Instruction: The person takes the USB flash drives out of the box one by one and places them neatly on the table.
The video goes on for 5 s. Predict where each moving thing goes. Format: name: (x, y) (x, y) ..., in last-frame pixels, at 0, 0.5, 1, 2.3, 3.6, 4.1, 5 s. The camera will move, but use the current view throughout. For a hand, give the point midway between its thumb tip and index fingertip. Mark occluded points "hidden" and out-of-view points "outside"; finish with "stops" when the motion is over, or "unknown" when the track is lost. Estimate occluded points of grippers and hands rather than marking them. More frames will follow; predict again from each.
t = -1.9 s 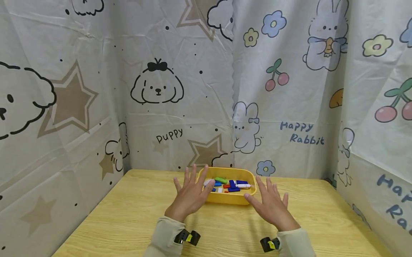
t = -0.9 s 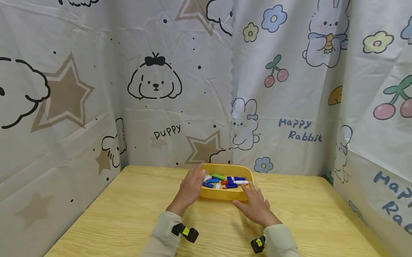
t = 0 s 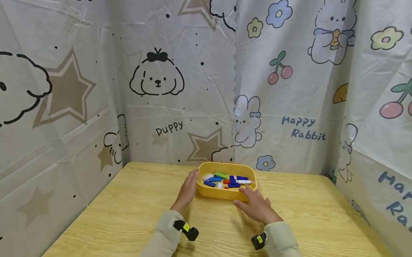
yellow plastic box: (227, 181) (227, 189) (226, 193) (227, 196) stops
left hand: (194, 168) (191, 170) (193, 173) (195, 181) stops
right hand: (230, 192) (233, 200) (233, 204) (234, 207) (243, 197) (236, 196) (237, 199)

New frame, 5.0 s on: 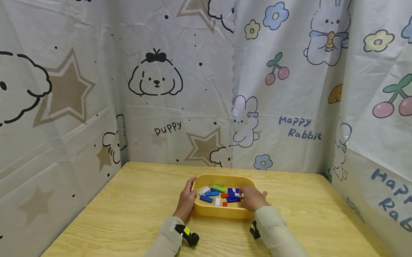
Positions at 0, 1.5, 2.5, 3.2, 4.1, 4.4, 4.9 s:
white USB flash drive: (239, 196) (238, 192) (246, 188) (240, 199) (228, 231) (226, 238) (227, 239)
right hand: (235, 197) (233, 192) (240, 181) (233, 192) (220, 224) (219, 230) (220, 231)

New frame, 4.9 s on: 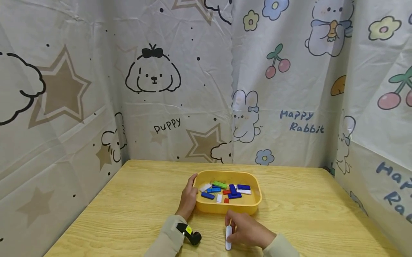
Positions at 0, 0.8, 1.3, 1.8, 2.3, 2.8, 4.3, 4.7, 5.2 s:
right hand: (221, 229) (221, 229) (221, 230) (220, 230) (220, 233) (218, 231) (234, 186) stops

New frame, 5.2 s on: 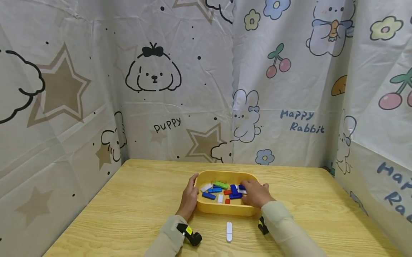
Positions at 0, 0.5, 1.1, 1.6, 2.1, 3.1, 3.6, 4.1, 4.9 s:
dark blue USB flash drive: (243, 188) (243, 190) (243, 191) (243, 192) (243, 190) (246, 183) (247, 180) (243, 197) (240, 223)
right hand: (235, 189) (236, 190) (235, 191) (236, 192) (236, 189) (237, 181) (239, 178) (235, 194) (230, 220)

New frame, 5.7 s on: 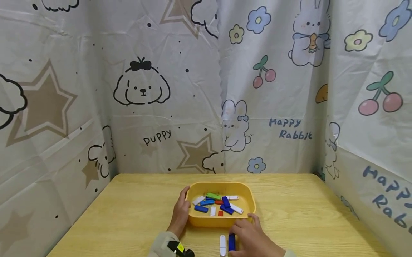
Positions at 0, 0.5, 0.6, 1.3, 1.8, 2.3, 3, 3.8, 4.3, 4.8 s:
right hand: (223, 241) (223, 243) (222, 243) (224, 243) (225, 242) (226, 241) (224, 238) (221, 212) (220, 204) (220, 200)

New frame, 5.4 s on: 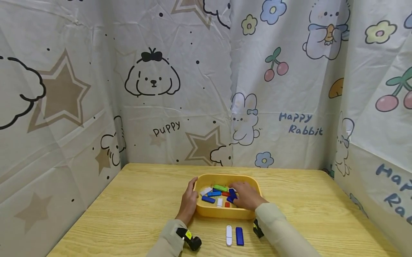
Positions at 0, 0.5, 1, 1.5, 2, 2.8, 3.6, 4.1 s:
dark blue USB flash drive: (232, 193) (232, 194) (233, 194) (234, 193) (232, 190) (224, 207) (220, 227) (220, 233)
right hand: (225, 191) (224, 194) (225, 194) (225, 193) (223, 187) (216, 207) (212, 225) (211, 231)

